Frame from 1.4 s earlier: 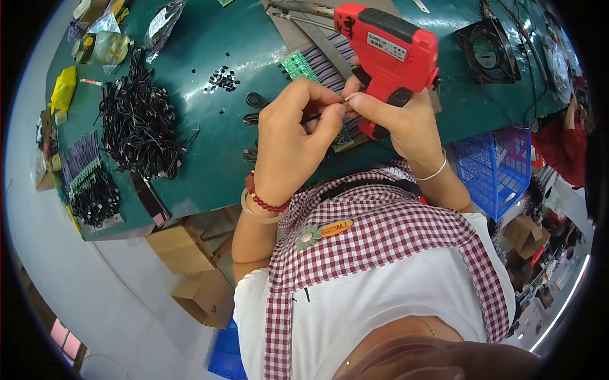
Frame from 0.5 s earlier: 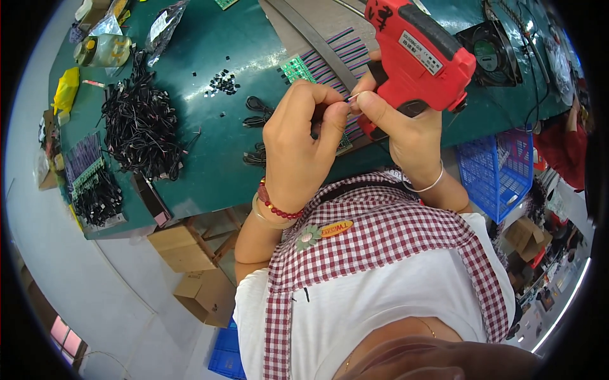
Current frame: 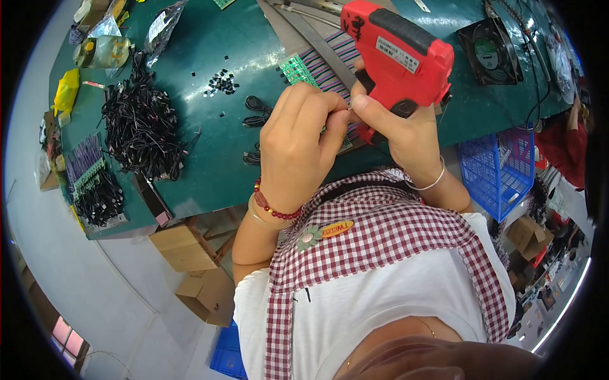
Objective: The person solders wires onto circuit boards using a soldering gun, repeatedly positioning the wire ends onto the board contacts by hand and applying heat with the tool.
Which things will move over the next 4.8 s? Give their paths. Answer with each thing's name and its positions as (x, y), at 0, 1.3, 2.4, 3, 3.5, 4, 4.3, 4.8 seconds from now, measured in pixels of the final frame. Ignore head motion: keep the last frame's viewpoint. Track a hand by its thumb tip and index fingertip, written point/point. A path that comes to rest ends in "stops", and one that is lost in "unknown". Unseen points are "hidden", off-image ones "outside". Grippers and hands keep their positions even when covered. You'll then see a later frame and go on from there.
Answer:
red soldering gun: (392, 55) (417, 130) (423, 134) (420, 137) (418, 139) (428, 140) (432, 135) (455, 124)
black USB cable: (319, 123) (264, 110) stops
left hand: (340, 112)/(333, 108) (304, 95)/(299, 93) (306, 97)/(300, 93) (306, 95)/(300, 94) (307, 96)/(301, 94) (308, 94)/(299, 93) (307, 94)/(299, 93) (264, 103)/(257, 90)
right hand: (358, 100)/(358, 89) (402, 158)/(399, 144) (407, 158)/(404, 142) (403, 164)/(401, 149) (402, 165)/(402, 150) (408, 161)/(406, 139) (410, 157)/(409, 135) (431, 141)/(426, 120)

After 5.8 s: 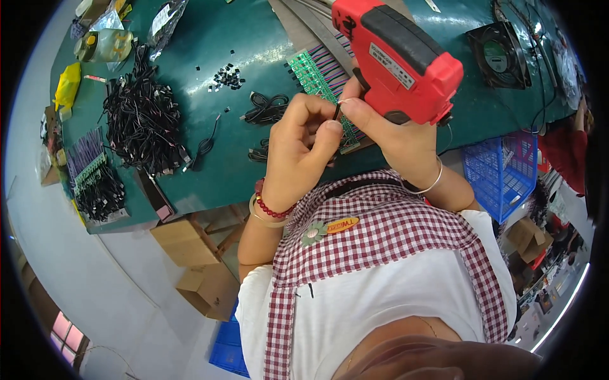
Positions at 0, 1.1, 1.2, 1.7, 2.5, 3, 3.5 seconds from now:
red soldering gun: (392, 65) (424, 118) (425, 120) (423, 128) (428, 130) (438, 122) (438, 123)
black USB cable: (314, 133) (271, 103) (269, 103) (269, 103) (269, 104) (273, 101) (275, 99)
left hand: (333, 121)/(328, 114) (299, 92)/(295, 89) (299, 92)/(295, 89) (300, 90)/(296, 88) (300, 89)/(296, 88) (312, 82)/(306, 82) (311, 81)/(307, 82)
right hand: (346, 106)/(347, 91) (407, 147)/(407, 130) (407, 149)/(407, 133) (404, 153)/(408, 138) (407, 156)/(412, 136) (414, 147)/(416, 128) (414, 147)/(417, 128)

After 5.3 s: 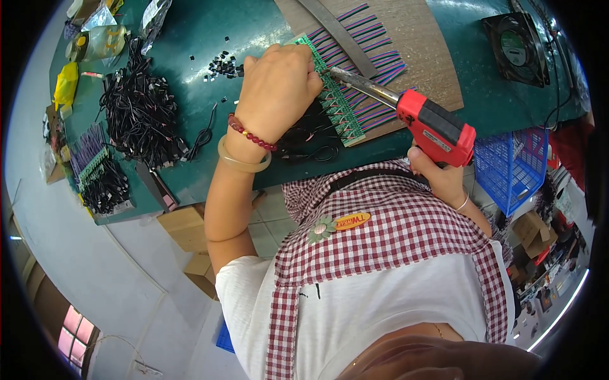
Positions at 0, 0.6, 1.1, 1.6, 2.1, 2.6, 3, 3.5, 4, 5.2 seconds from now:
red soldering gun: (428, 125) (444, 121) (465, 110) (437, 38) (437, 47) (466, 45) (416, 18) (396, 24) (412, 44) (445, 35)
black USB cable: (266, 76) (266, 77) (265, 77) (261, 88) (265, 95) (265, 95) (265, 95) (265, 95) (265, 95) hidden
black USB cable: (203, 137) (203, 137) (203, 137) (203, 137) (203, 137) (197, 131) (266, 117) (312, 114) (326, 132) (308, 122)
left hand: (308, 74)/(302, 72) (309, 72)/(300, 70) (306, 77)/(297, 67) (317, 84)/(286, 41) (324, 84)/(291, 45) (217, 111)/(199, 104) (290, 98)/(284, 102) (340, 92)/(333, 87) (344, 94)/(349, 105) (335, 98)/(329, 96)
right hand: (408, 152)/(412, 133) (419, 147)/(422, 127) (435, 132)/(434, 110) (431, 61)/(403, 42) (426, 67)/(406, 51) (458, 66)/(433, 45) (378, 80)/(375, 28) (361, 77)/(360, 49) (358, 98)/(358, 82) (395, 79)/(398, 44)

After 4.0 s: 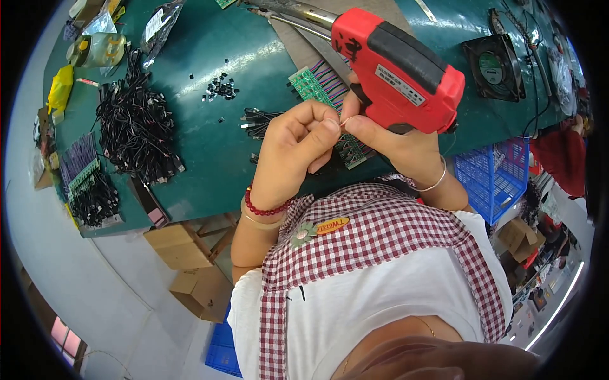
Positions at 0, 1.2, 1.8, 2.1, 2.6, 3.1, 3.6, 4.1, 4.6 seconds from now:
red soldering gun: (395, 74) (424, 64) (426, 130) (420, 132) (422, 136) (423, 139) (419, 145) (419, 145) (437, 141)
black USB cable: (319, 152) (302, 143) (252, 114) (249, 112) (245, 109) (245, 108) (240, 97) stops
left hand: (334, 119)/(338, 128) (325, 122)/(320, 120) (305, 97)/(301, 94) (306, 98)/(301, 93) stops
right hand: (347, 122)/(347, 107) (379, 104)/(382, 72) (411, 155)/(405, 138) (404, 159)/(401, 144) (402, 162)/(401, 144) (404, 165)/(402, 148) (399, 172)/(400, 160) (400, 172)/(398, 157) (416, 160)/(412, 138)

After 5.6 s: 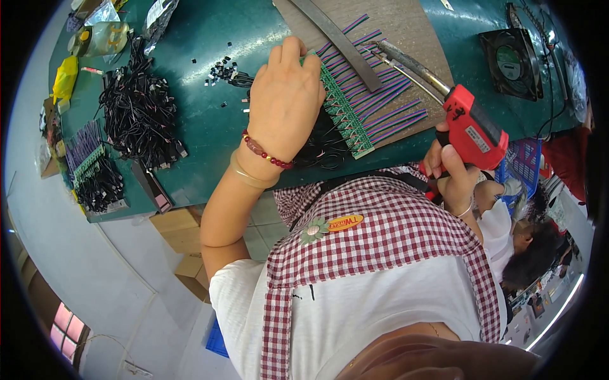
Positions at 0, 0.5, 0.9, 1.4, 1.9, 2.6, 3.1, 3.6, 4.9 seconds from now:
red soldering gun: (468, 128) (502, 104) (499, 87) (510, 80) (389, 51) (411, 49) (403, 50) (446, 86) (432, 113)
black USB cable: (243, 79) (262, 91) (262, 91) (262, 91) (262, 91) (262, 91) (262, 91) hidden hidden
black USB cable: hidden hidden (169, 114) (198, 137) (305, 132) (309, 125) (316, 125) (264, 85) hidden
left hand: (312, 79)/(308, 75) (193, 94)/(172, 82) (177, 116)/(166, 115) (216, 139)/(210, 121) (320, 122)/(319, 108) (335, 111)/(334, 114) (340, 106)/(335, 103) (307, 73)/(299, 71) unknown
right hand: (444, 146)/(438, 122) (481, 120)/(468, 94) (481, 105)/(465, 81) (491, 96)/(473, 69) (352, 100)/(357, 79) (366, 98)/(371, 54) (361, 97)/(363, 74) (427, 112)/(419, 94) (414, 141)/(418, 126)

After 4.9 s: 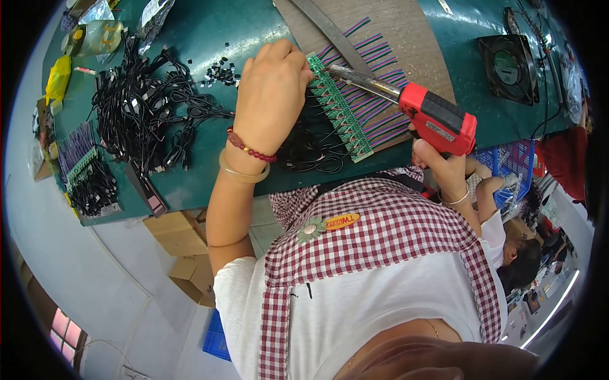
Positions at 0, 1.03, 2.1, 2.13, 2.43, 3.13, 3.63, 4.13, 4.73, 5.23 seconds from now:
red soldering gun: (430, 117) (428, 122) (455, 113) (459, 111) (470, 100) (432, 60) (448, 71) (440, 105) (426, 106) (428, 109)
black USB cable: (203, 106) (203, 106) (203, 107) (203, 108) (203, 108) (290, 98) (275, 93) (257, 87) stops
right hand: (412, 144)/(416, 130) (411, 151)/(414, 135) (431, 135)/(427, 116) (435, 133)/(430, 113) (451, 122)/(440, 99) (389, 100)/(385, 73) (409, 105)/(411, 74) (418, 135)/(419, 122) (407, 138)/(410, 128) (407, 138)/(412, 133)

